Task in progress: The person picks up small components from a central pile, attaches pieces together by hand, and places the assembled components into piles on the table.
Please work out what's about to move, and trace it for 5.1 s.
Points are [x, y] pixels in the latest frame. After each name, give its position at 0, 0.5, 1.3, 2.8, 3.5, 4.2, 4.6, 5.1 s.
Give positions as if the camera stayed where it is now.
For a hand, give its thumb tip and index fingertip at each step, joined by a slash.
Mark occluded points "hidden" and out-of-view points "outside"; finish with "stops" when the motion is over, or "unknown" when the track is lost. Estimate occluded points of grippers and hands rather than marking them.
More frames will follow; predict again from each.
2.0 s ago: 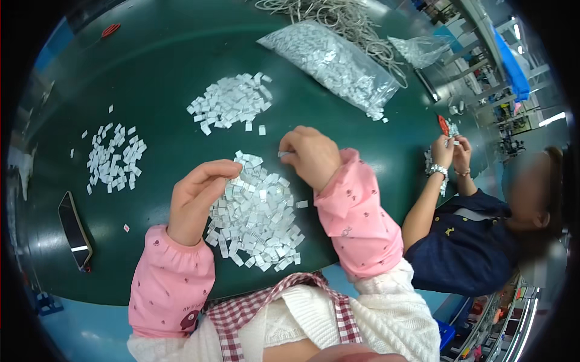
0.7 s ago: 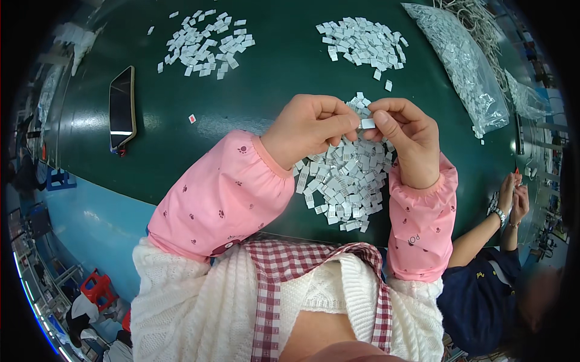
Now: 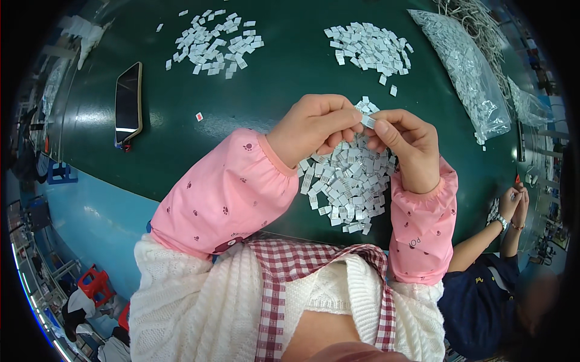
small white plastic component: [393, 91] [393, 91] [393, 91] [390, 96] [368, 106] [365, 108] [364, 107] hidden
left hand: [357, 113]/[356, 128] [357, 112]/[355, 131] [347, 121]/[340, 125] [373, 148]/[379, 129] [359, 107]/[365, 95] [356, 108]/[359, 96] [355, 105]/[360, 99] [354, 117]/[357, 110]
right hand: [378, 126]/[371, 119] [367, 137]/[370, 119] [450, 159]/[445, 149] [396, 102]/[393, 90] [377, 107]/[370, 105] [371, 117]/[372, 98] [367, 117]/[373, 94] [400, 108]/[400, 96]

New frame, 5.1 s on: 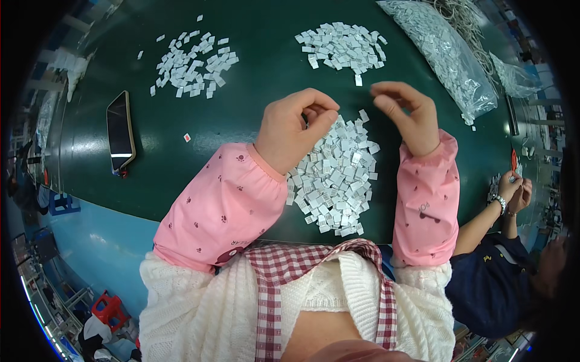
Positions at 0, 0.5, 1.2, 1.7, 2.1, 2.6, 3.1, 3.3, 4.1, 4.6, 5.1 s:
small white plastic component: [358, 80] [355, 79] [335, 99] [327, 98] [312, 97] [311, 97] [307, 98] [335, 98] [319, 100] [324, 111] hidden
left hand: [332, 118]/[334, 111] [351, 137]/[357, 122] [329, 102]/[336, 94] [316, 99]/[322, 91] [295, 96]/[303, 88] [295, 90]/[305, 86] [297, 96]/[305, 91] [327, 95]/[333, 93] [314, 96]/[326, 92] [320, 108]/[332, 105] [331, 126]/[339, 122]
right hand: [378, 102]/[377, 90] [356, 87]/[362, 79] [353, 98]/[347, 82] [340, 105]/[337, 94] [323, 113]/[330, 108] [321, 113]/[328, 110] [372, 60]/[377, 42] [388, 51]/[387, 39] [371, 54]/[366, 49] [392, 73]/[387, 65] [379, 85]/[378, 79]

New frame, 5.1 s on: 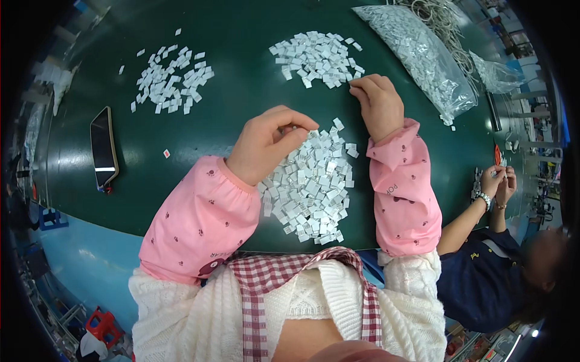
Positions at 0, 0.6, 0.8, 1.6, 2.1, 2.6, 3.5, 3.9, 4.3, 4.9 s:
small white plastic component: [352, 83] [312, 112] [311, 116] [302, 108] [297, 103] hidden hidden hidden hidden hidden
small white plastic component: hidden hidden hidden hidden hidden [359, 74] [347, 100] [311, 122] [307, 118] [306, 115]
left hand: [306, 135]/[315, 130] [301, 116]/[303, 102] [296, 114]/[307, 107] [298, 115]/[315, 105] [271, 92]/[279, 81] [316, 140]/[322, 128] [305, 130]/[314, 119] [305, 119]/[314, 111] [297, 113]/[307, 109] [294, 110]/[301, 104]
right hand: [355, 91]/[354, 85] [320, 110]/[312, 103] [321, 112]/[313, 104] [326, 103]/[317, 101] [366, 85]/[362, 77] [365, 81]/[362, 67] [350, 103]/[351, 93] [318, 125]/[314, 113] [314, 124]/[310, 111] [310, 125]/[308, 108]

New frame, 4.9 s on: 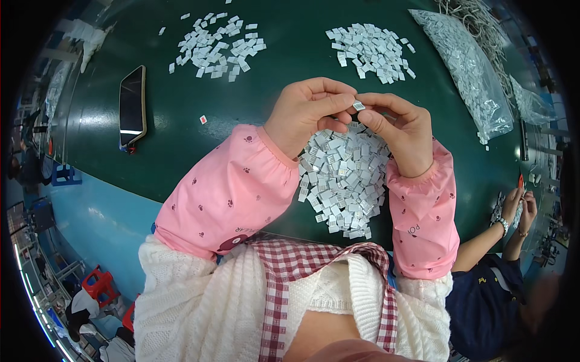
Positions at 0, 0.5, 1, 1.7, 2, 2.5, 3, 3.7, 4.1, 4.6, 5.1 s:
small white plastic component: hidden hidden [404, 79] [359, 99] [359, 100] [364, 106] [332, 111] [330, 110] [332, 110] [327, 112] [323, 113]
small white plastic component: hidden hidden hidden hidden hidden hidden hidden [404, 66] [348, 93] [345, 96] [344, 97]
left hand: [347, 99]/[354, 94] [343, 92]/[356, 95] [341, 92]/[353, 93] [348, 95]/[359, 91] [352, 103]/[357, 93] [355, 103]/[363, 93] [337, 91]/[355, 99] stops
right hand: [361, 117]/[361, 100] [418, 81]/[420, 75] [413, 82]/[414, 80] [374, 111]/[371, 102] [370, 108]/[371, 97] [374, 103]/[366, 88] [413, 83]/[412, 75] [408, 70]/[407, 65] [355, 92]/[352, 87] [353, 91]/[347, 88] [354, 93]/[347, 89]

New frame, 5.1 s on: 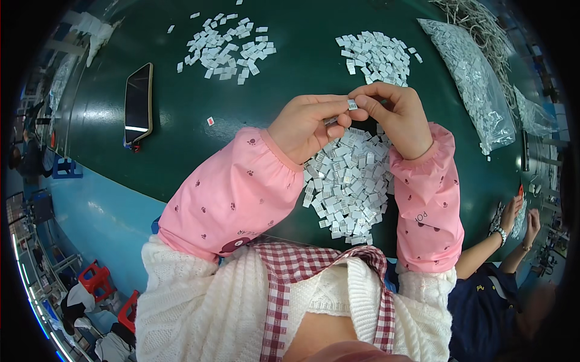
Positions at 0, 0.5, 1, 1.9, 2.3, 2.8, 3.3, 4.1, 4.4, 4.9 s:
small white plastic component: [331, 120] [329, 110] [325, 113] hidden hidden [319, 106] [328, 114] hidden hidden hidden
small white plastic component: [352, 105] [339, 103] [327, 112] hidden hidden [321, 102] [330, 112] hidden hidden hidden
small white plastic component: hidden hidden [406, 81] [351, 99] [349, 100] [316, 99] [327, 112] hidden hidden hidden
small white plastic component: hidden hidden hidden hidden hidden [397, 91] [379, 86] [350, 98] stops
left hand: [345, 102]/[359, 108] [328, 84]/[345, 92] [336, 90]/[351, 101] [339, 90]/[351, 94] [339, 89]/[349, 94] [315, 71]/[333, 86] [337, 85]/[353, 97] [340, 84]/[349, 88] [338, 82]/[351, 92] [336, 79]/[351, 96]
right hand: [362, 101]/[355, 97] [418, 93]/[418, 84] [409, 84]/[409, 82] [358, 107]/[356, 108] [362, 107]/[359, 106] [403, 96]/[405, 86] [391, 90]/[393, 85] [360, 104]/[361, 98] [358, 104]/[361, 99] [354, 106]/[357, 102]

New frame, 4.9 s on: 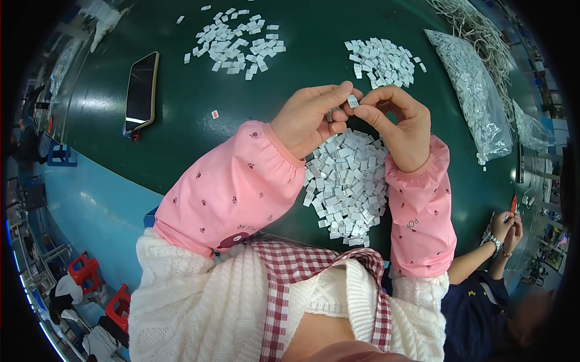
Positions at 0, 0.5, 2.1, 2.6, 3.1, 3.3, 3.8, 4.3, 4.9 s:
small white plastic component: hidden [328, 111] [329, 113] [341, 127] hidden hidden hidden hidden hidden
small white plastic component: hidden [330, 108] [332, 110] [343, 124] hidden hidden hidden hidden hidden
small white plastic component: hidden [326, 106] [327, 109] [341, 123] hidden hidden hidden hidden hidden
small white plastic component: [353, 101] [328, 103] [331, 106] [344, 120] hidden hidden hidden hidden hidden
small white plastic component: hidden [390, 97] [392, 96] [380, 98] [370, 100] stops
left hand: [344, 82]/[357, 100] [332, 81]/[347, 92] [337, 84]/[350, 97] [357, 99]/[370, 115] [354, 100]/[362, 110] [356, 101]/[366, 111] [360, 107]/[369, 114] unknown
right hand: [360, 109]/[363, 106] [412, 91]/[413, 90] [396, 101]/[397, 97] [390, 96]/[382, 92] [384, 102]/[372, 92] [385, 101]/[372, 91] [386, 103]/[370, 95] [386, 104]/[371, 96] [377, 104]/[371, 101]

